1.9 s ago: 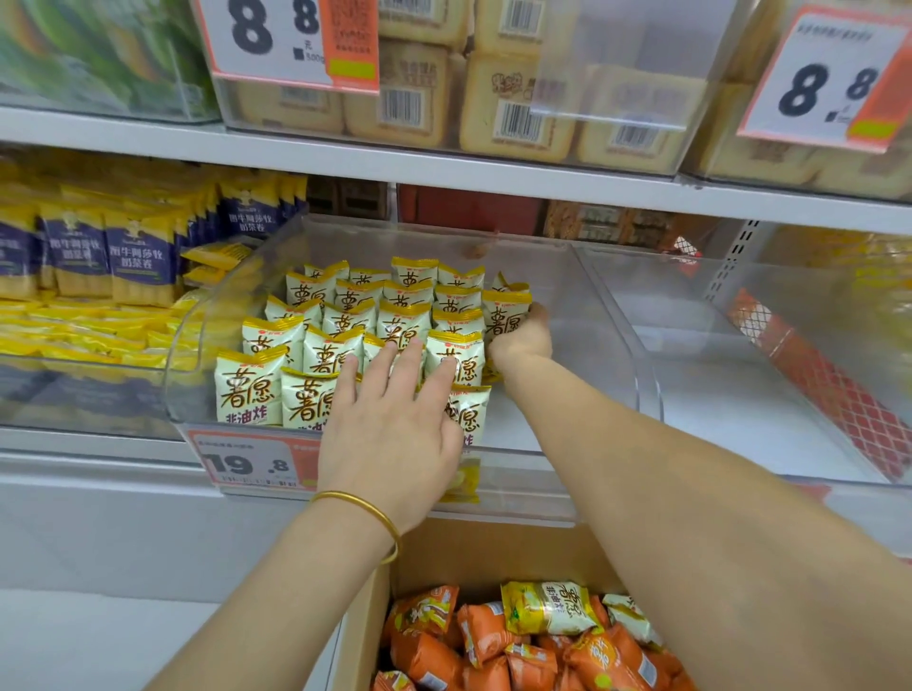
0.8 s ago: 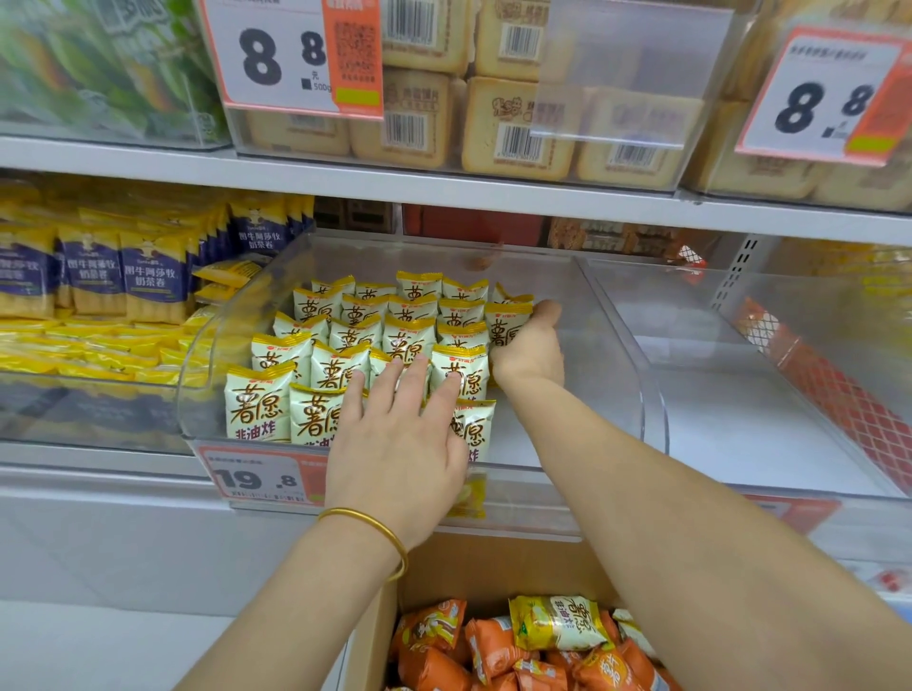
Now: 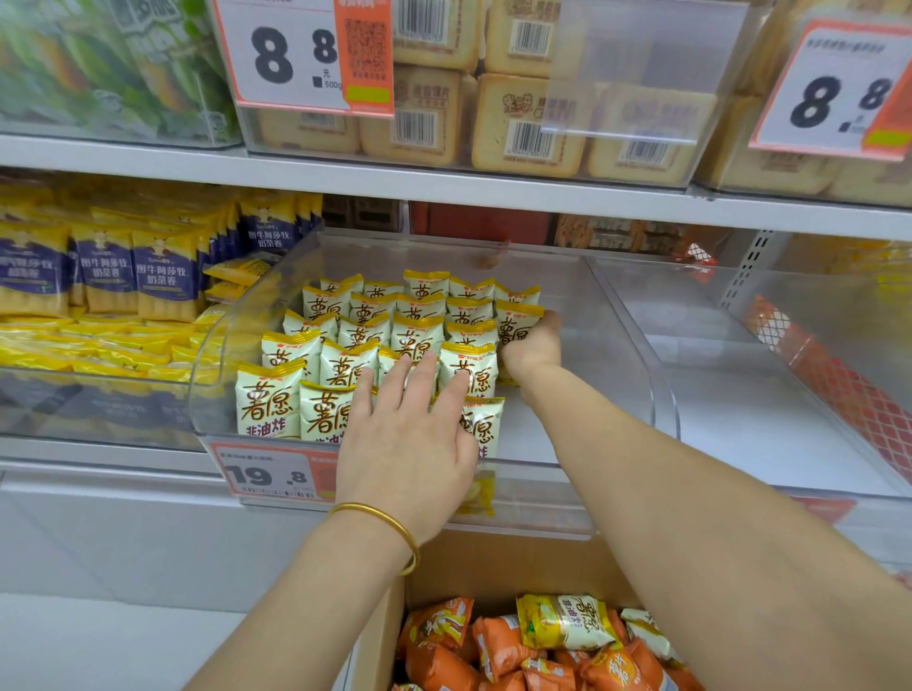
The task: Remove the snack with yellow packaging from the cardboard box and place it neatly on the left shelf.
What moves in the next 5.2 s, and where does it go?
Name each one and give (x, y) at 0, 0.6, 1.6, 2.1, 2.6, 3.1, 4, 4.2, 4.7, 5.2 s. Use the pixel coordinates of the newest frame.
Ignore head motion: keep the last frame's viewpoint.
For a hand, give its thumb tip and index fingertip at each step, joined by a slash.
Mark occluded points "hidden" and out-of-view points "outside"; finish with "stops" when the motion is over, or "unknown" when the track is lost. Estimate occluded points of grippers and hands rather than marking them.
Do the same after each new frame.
yellow and white snack pack: (517, 328) (518, 325) (527, 346) stops
yellow and white snack pack: hidden hidden hidden outside outside outside outside (585, 690) (625, 386) (525, 347)
yellow and white snack pack: hidden hidden outside outside outside outside outside outside (610, 452) (526, 395)
left hand: (459, 421)/(452, 386) (454, 425)/(449, 396) (479, 407)/(469, 369) outside/(565, 665) outside/(587, 681) outside outside/(600, 662) (619, 648)/(601, 603) (493, 364)/(502, 357) (471, 403)/(468, 356)
right hand: (511, 346)/(527, 322) (501, 321)/(535, 303) (560, 374)/(562, 325) outside outside outside outside outside/(681, 677) (668, 450)/(631, 369) (513, 390)/(505, 338)

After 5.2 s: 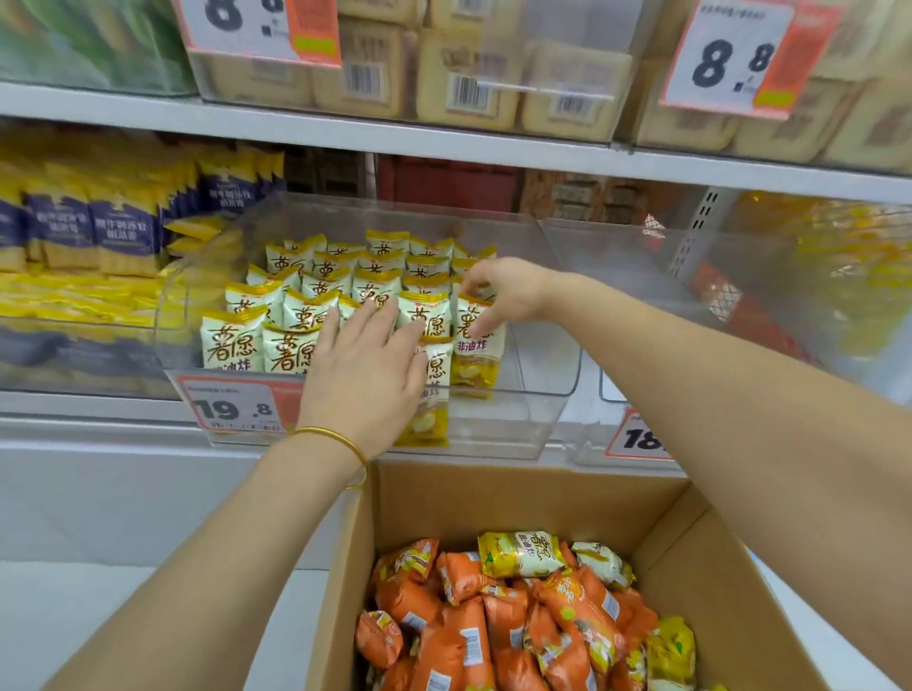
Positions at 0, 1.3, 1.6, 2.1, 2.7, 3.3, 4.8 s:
yellow and white snack pack: (479, 342) (465, 327) stops
yellow and white snack pack: (520, 553) (520, 553) (513, 556) (513, 566) (545, 587) (546, 623) (577, 470)
yellow and white snack pack: outside outside outside outside outside (496, 566) (499, 376)
left hand: (421, 340)/(421, 301) (504, 565)/(504, 535) (484, 640)/(470, 618) outside/(468, 659) (489, 684)/(497, 662) (519, 530)/(499, 477) (530, 386)/(524, 368)
right hand: (465, 335)/(460, 291) (615, 596)/(599, 585) (530, 589)/(521, 535) (542, 575)/(535, 541) (558, 605)/(551, 550) (573, 614)/(528, 568) (589, 439)/(560, 422)

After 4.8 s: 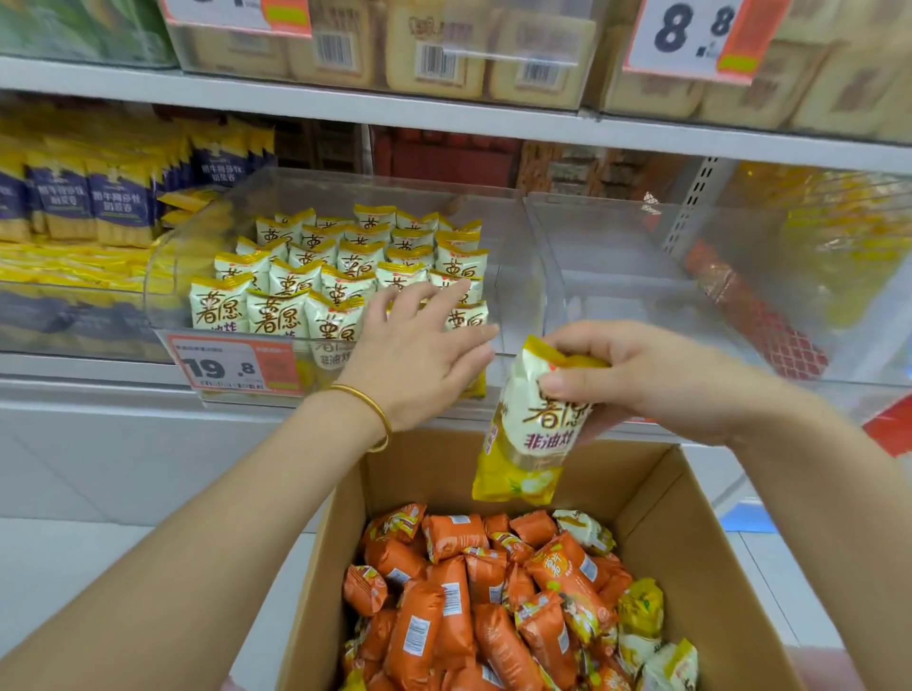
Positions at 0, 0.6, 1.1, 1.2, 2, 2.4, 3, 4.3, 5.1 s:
yellow and white snack pack: (534, 423) (542, 452) (514, 316) (474, 271) (321, 183) (284, 164) (270, 166) hidden hidden
yellow and white snack pack: (469, 339) (471, 348) (453, 366) stops
yellow and white snack pack: (670, 668) (670, 668) (670, 668) hidden hidden hidden hidden (655, 672) (570, 675)
left hand: (492, 344)/(495, 333) (524, 344)/(488, 363) (342, 279)/(351, 258) (332, 282)/(334, 257) (281, 279)/(279, 254) (275, 297)/(273, 280) (272, 291)/(271, 270) (497, 617)/(492, 604) outside/(548, 599)
right hand: (537, 389)/(516, 376) (531, 413)/(510, 398) (525, 277)/(507, 270) (486, 235)/(479, 223) (290, 192)/(338, 168) (269, 156)/(316, 133) (270, 185)/(309, 162) (672, 690)/(644, 655) (560, 598)/(545, 645)

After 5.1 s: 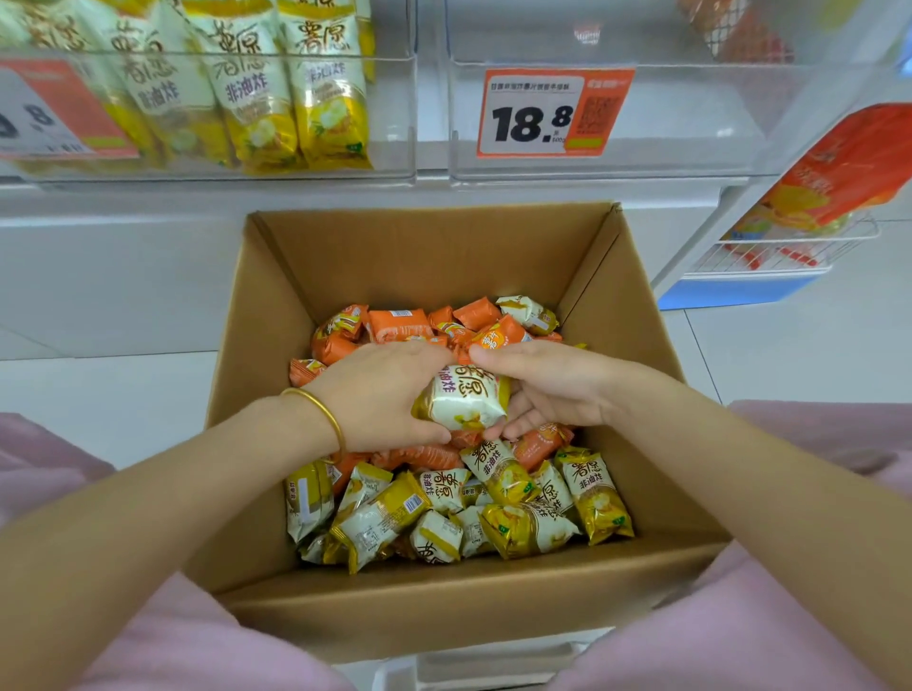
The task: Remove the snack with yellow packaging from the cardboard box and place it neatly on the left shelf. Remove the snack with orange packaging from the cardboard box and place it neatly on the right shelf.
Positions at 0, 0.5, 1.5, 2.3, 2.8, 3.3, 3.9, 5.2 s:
yellow and white snack pack: (462, 398) (389, 336) (364, 242) outside outside outside stops
yellow and white snack pack: (499, 472) (490, 459) (435, 270) outside outside outside outside outside
left hand: (459, 432)/(461, 353) (410, 377)/(370, 327) (392, 294)/(353, 230) outside/(12, 22) outside/(27, 33) outside/(14, 4) outside/(14, 7) (392, 305)/(386, 315)
right hand: (467, 347)/(458, 389) (485, 486)/(523, 482) (426, 256)/(408, 238) outside outside outside outside (471, 411)/(468, 367)

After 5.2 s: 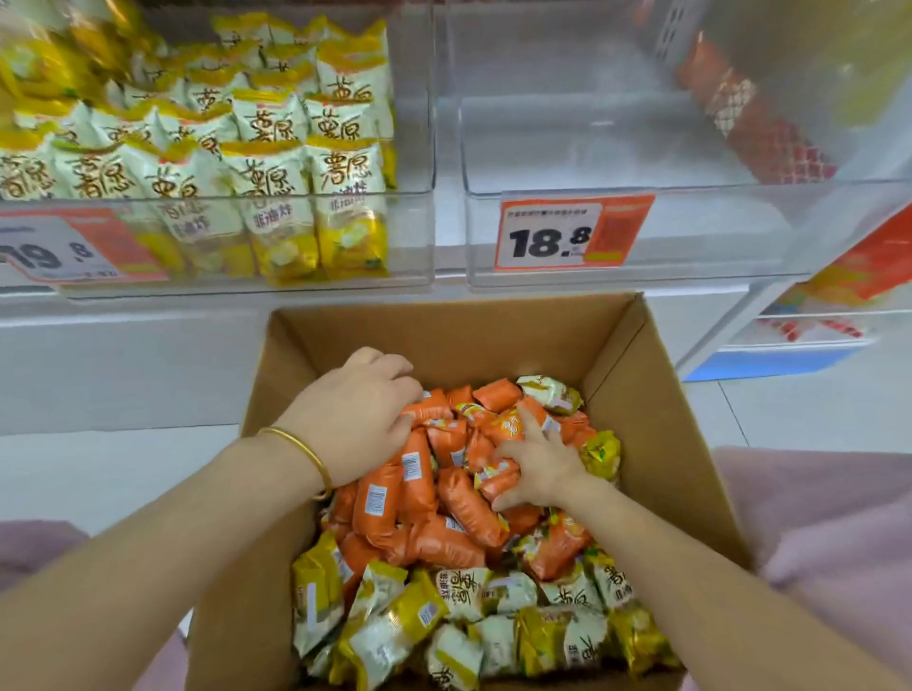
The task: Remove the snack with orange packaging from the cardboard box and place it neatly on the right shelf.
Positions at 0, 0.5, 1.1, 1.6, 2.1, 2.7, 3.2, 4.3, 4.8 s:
orange snack pack: (502, 484) (496, 449) (430, 425) (455, 395) (551, 251) (478, 30) (481, 30) (474, 22) (474, 22)
orange snack pack: (519, 425) (512, 390) (520, 381) (538, 399) (574, 385) (515, 86) (493, 106) (474, 101) (474, 101)
left hand: (408, 416)/(402, 418) (440, 393)/(423, 409) (462, 422)/(466, 386) (485, 398)/(466, 337) (553, 317)/(552, 263) (482, 138)/(469, 147) (474, 130)/(469, 146) (448, 223)/(459, 203) (437, 385)/(436, 383)
right hand: (492, 508)/(489, 455) (475, 463)/(494, 414) (510, 404)/(507, 377) (502, 378)/(499, 343) (637, 336)/(561, 277) (486, 15)/(506, 31) (451, 120)/(487, 96) (565, 194)/(546, 157) (522, 456)/(512, 410)

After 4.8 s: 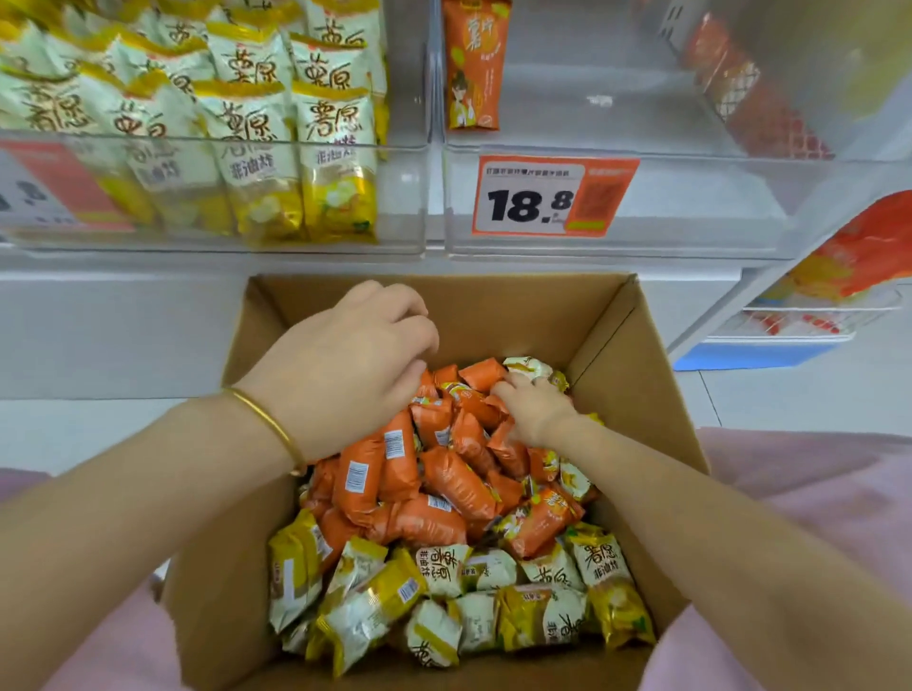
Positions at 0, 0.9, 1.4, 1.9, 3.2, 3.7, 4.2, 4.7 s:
orange snack pack: (506, 405) (517, 435) (464, 446) (579, 344) (570, 343) (557, 371) outside (503, 83)
orange snack pack: (509, 447) (508, 446) (492, 368) (483, 328) (459, 320) (480, 367) (536, 0) (466, 98)
left hand: (424, 358)/(423, 357) (434, 337)/(446, 326) (473, 341)/(501, 389) (468, 361)/(481, 332) (458, 304)/(436, 279) (501, 271)/(468, 282) (487, 125)/outside (472, 174)/(469, 16)
right hand: (506, 438)/(497, 392) (517, 459)/(501, 412) (519, 477)/(468, 381) (610, 339)/(571, 305) (592, 376)/(525, 295) (570, 396)/(502, 290) outside (487, 73)/(491, 39)

